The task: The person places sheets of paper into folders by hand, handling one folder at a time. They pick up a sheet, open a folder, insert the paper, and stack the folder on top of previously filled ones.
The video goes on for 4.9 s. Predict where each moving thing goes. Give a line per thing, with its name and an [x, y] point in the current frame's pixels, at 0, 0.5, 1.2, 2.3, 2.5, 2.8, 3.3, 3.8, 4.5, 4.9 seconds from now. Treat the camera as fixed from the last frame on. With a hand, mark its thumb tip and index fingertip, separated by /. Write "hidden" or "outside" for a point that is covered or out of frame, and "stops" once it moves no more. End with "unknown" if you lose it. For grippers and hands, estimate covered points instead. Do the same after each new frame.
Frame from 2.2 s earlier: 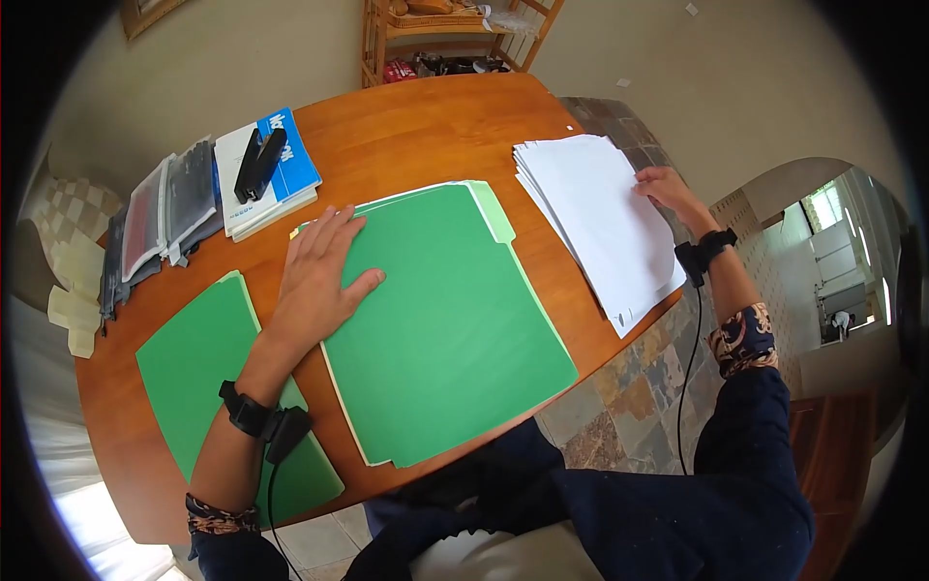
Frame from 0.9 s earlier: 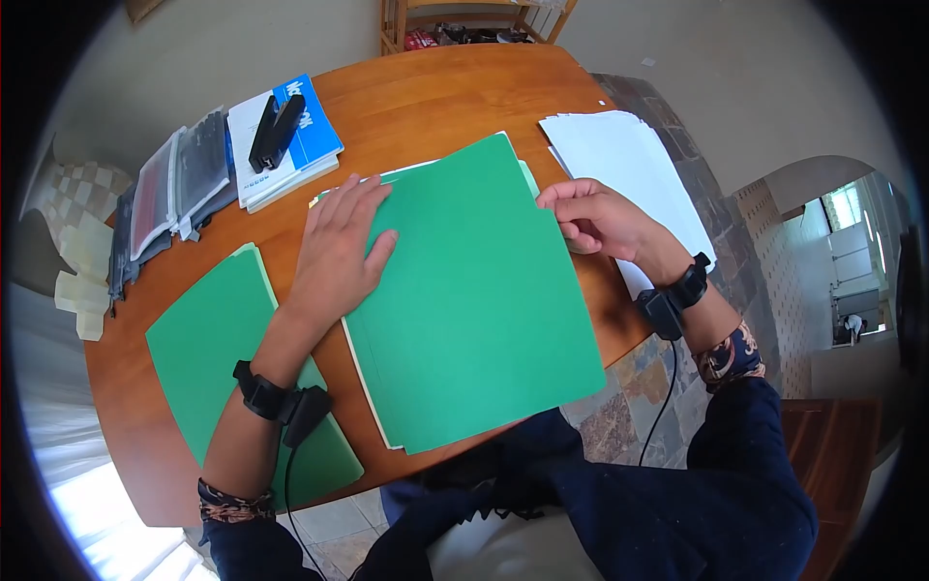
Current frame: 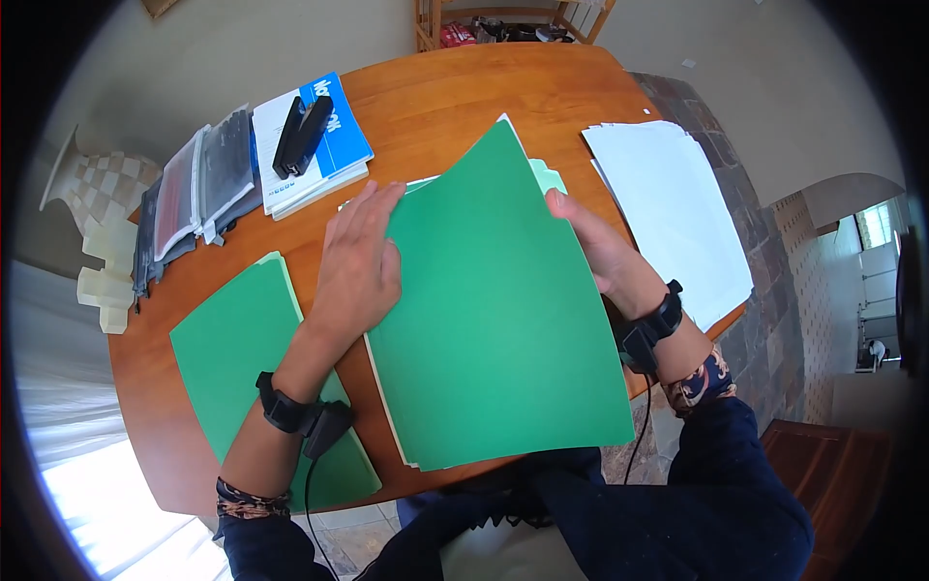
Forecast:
green file folder: [491, 308] [485, 307] [475, 336] [476, 317] stops
white paper sheet: hidden hidden [476, 223] hidden hidden hidden hidden hidden hidden [488, 145]
left hand: [381, 241]/[397, 187] [380, 242]/[401, 186] [393, 240]/[421, 171] [399, 236]/[416, 171] [399, 236]/[417, 171] [402, 239]/[424, 170] [405, 238]/[429, 172] [407, 240]/[430, 173] [403, 239]/[420, 172] [402, 236]/[415, 172]
right hand: [555, 186]/[493, 204] [565, 201]/[488, 211] [512, 260]/[464, 217] [555, 219]/[473, 218] [557, 215]/[476, 218] [552, 224]/[473, 219] [552, 224]/[473, 224] [546, 236]/[471, 228] [557, 229]/[473, 230] [558, 231]/[472, 230]

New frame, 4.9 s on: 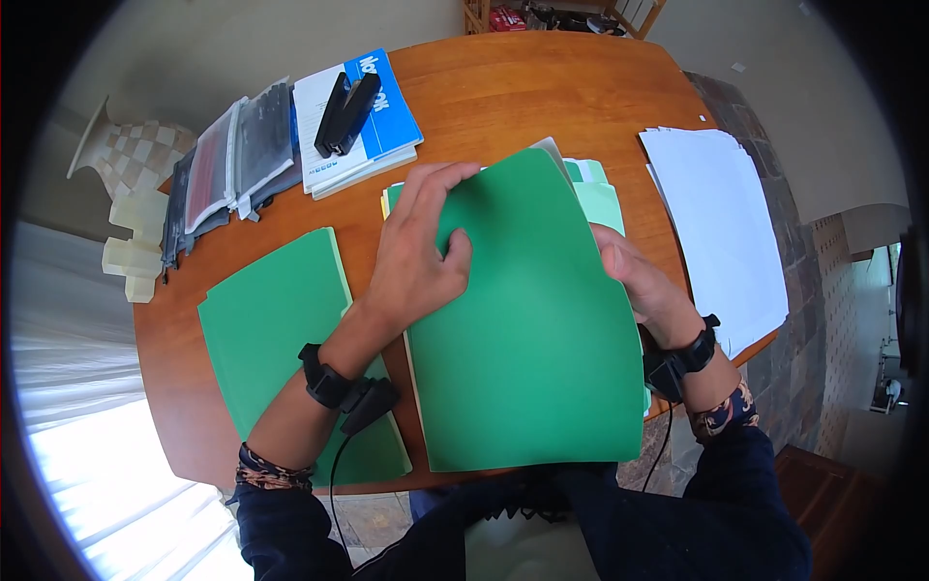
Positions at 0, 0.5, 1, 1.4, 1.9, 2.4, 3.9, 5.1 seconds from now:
green file folder: [518, 320] [522, 333] [524, 321] [538, 318] [372, 327] [300, 373] [294, 356] [294, 356]
green file folder: hidden hidden hidden hidden [532, 430] [532, 430] [532, 430] [510, 332]
white paper sheet: [552, 150] [559, 194] [589, 176] [571, 231] [551, 286] [537, 287] [700, 240] [684, 280]
white paper sheet: hidden hidden hidden hidden hidden hidden [603, 259] [486, 354]
left hand: [452, 229]/[472, 166] [437, 226]/[451, 189] [431, 219]/[441, 188] [448, 196]/[443, 189] [240, 207]/[249, 237] [247, 265]/[238, 277] [521, 426]/[504, 372] [445, 421]/[435, 379]
right hand: [618, 252]/[524, 230] [603, 254]/[541, 226] [578, 258]/[544, 234] [579, 257]/[557, 228] [597, 224]/[580, 205] [595, 222]/[583, 201] [746, 211]/[742, 192] [634, 285]/[650, 244]

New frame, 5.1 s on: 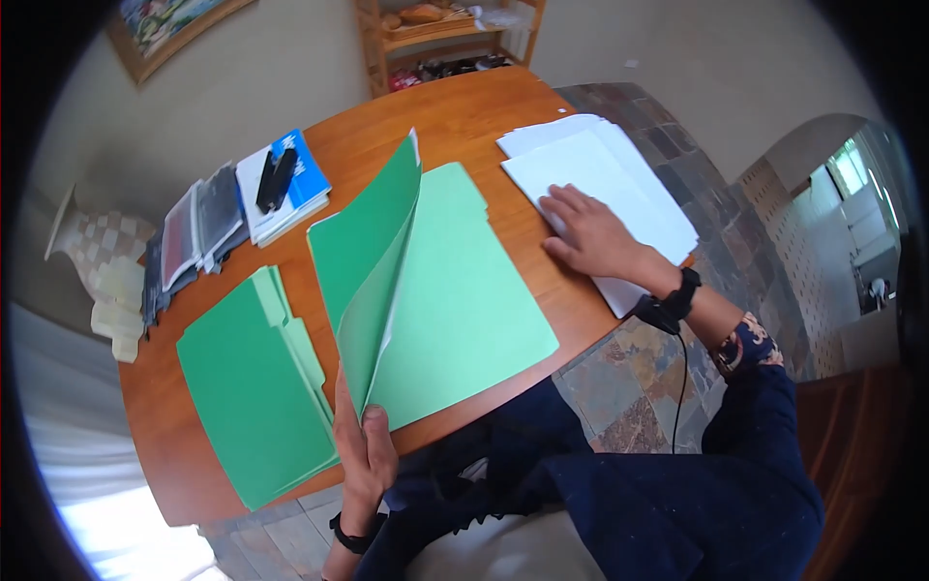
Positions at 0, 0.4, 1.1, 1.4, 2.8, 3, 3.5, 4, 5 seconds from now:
green file folder: [414, 290] [383, 283] [387, 258] [383, 250] [225, 371] [215, 323] stops
white paper sheet: [595, 211] [587, 172] [587, 172] [587, 172] [587, 172] [587, 172] [587, 172] hidden hidden
white paper sheet: [392, 312] [417, 390] [512, 299] [495, 305] [405, 262] [409, 256] [445, 200] [572, 166] [560, 149]
left hand: [375, 406]/[359, 364] [367, 412]/[345, 362] [406, 402]/[359, 345] [381, 412]/[350, 348] [221, 489]/[215, 434] [222, 440]/[225, 382] [352, 230]/[344, 191] [373, 231]/[357, 197] [368, 232]/[354, 199]
right hand: [552, 242]/[550, 200] [472, 207]/[458, 193] [445, 159]/[401, 192] [442, 161]/[400, 193] [438, 192]/[427, 193] [439, 189]/[428, 191] [480, 133]/[464, 137] [596, 107]/[582, 109] [481, 204]/[472, 202]

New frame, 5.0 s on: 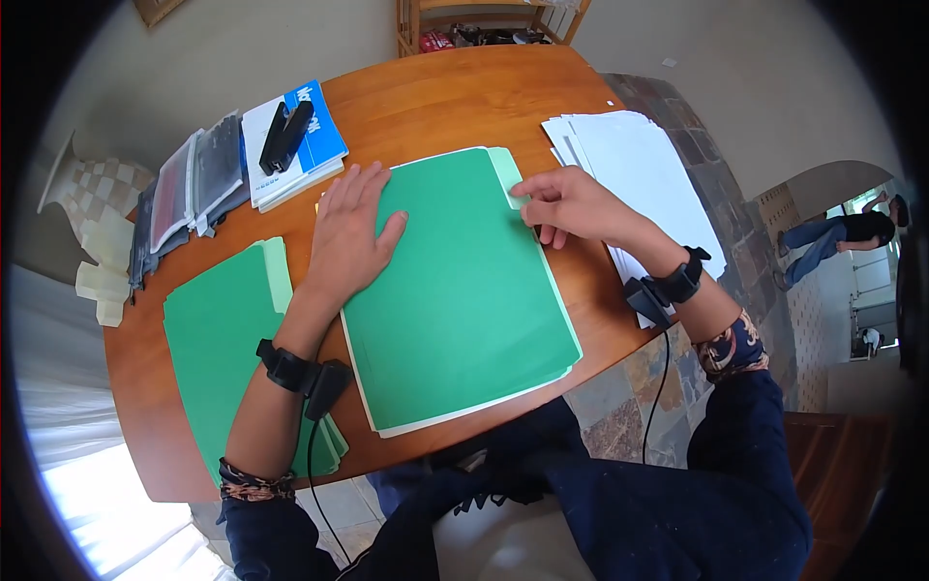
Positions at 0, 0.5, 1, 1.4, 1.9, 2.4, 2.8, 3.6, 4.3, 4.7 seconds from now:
green file folder: [456, 288] [451, 279] [411, 286] [456, 282] [335, 317] [340, 327] [338, 328] [326, 332] [363, 322] [365, 321]
white paper sheet: hidden hidden [491, 294] [491, 294] [491, 294] [443, 296] [444, 295] [437, 292] [657, 213] [652, 208]
left hand: [396, 216]/[382, 172] [379, 210]/[374, 167] [354, 213]/[354, 143] [332, 199]/[339, 185] [302, 194]/[309, 197] [296, 203]/[301, 197] [291, 201]/[302, 193] [297, 192]/[302, 193] [290, 199]/[303, 193] [291, 202]/[302, 194]
right hand: [532, 212]/[516, 202] [517, 178]/[500, 186] [394, 229]/[380, 189] [490, 218]/[487, 190] [517, 222]/[526, 232] [532, 223]/[530, 222] [534, 221]/[518, 223] [483, 260]/[482, 259] [691, 180]/[682, 173] [688, 166]/[682, 159]

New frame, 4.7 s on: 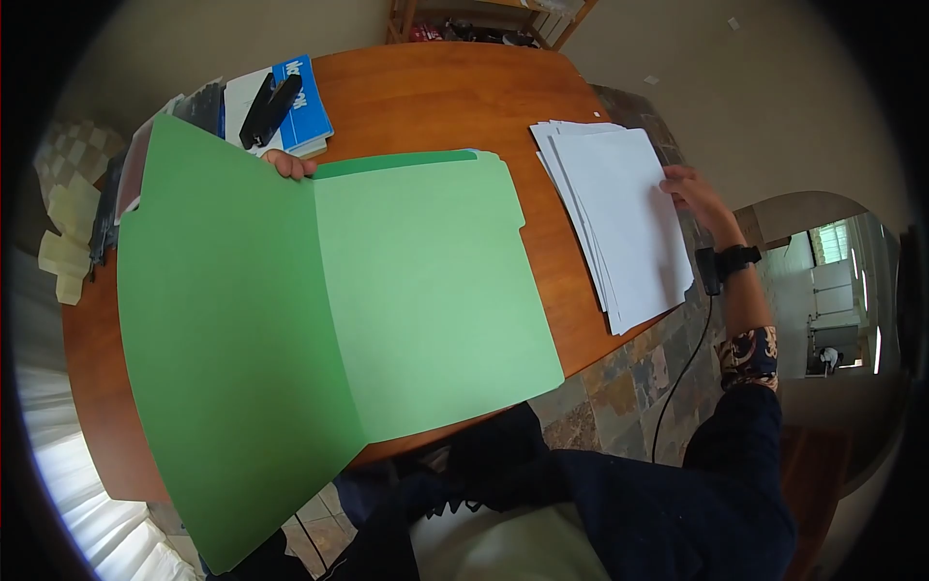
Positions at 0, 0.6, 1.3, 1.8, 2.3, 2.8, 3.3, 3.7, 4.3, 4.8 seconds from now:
green file folder: [337, 312] [328, 312] [337, 258] [276, 311] [214, 373] [212, 372] [179, 345] stops
left hand: [271, 181]/[282, 173] [257, 189]/[270, 182] [239, 174]/[239, 171] unknown
right hand: [664, 185]/[659, 177] [495, 151]/[477, 141] [490, 162]/[475, 161] unknown

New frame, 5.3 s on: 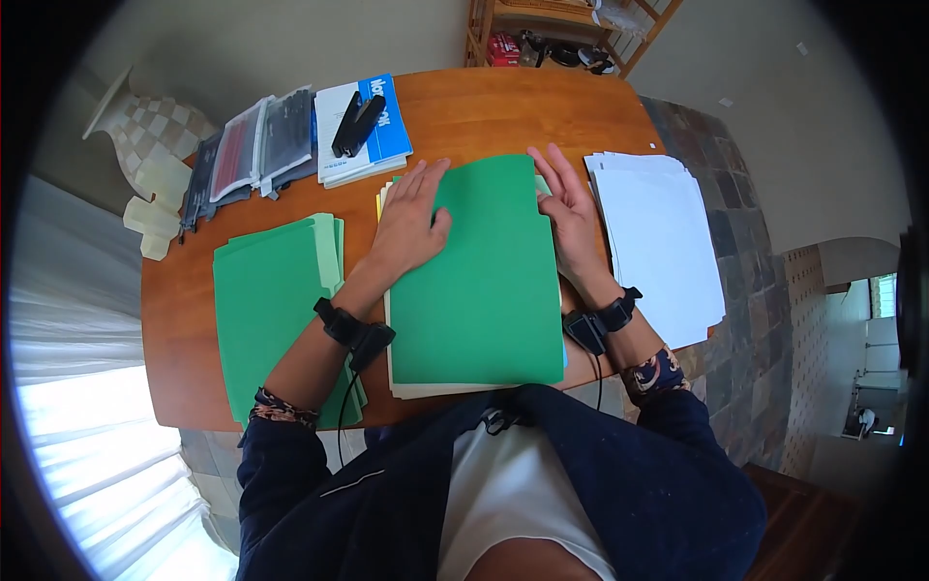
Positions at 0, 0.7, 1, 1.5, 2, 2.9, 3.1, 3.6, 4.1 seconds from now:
green file folder: [473, 276] [439, 291] [366, 290] [360, 290] [365, 293] hidden hidden [415, 287] [406, 288]
white paper sheet: hidden [499, 268] [464, 296] [462, 298] [458, 299] [502, 270] [621, 243] [661, 253] [661, 253]
left hand: [438, 209]/[441, 163] [387, 180]/[395, 179] [369, 174]/[377, 184] [373, 174]/[376, 186] [376, 175]/[379, 184] unknown
right hand: [542, 195]/[547, 150] [549, 229]/[542, 211] [545, 262]/[543, 253] [534, 282]/[540, 261] [526, 287]/[514, 277] [579, 270]/[563, 258] [681, 240]/[672, 233] [717, 232]/[717, 227] [579, 248]/[568, 236]

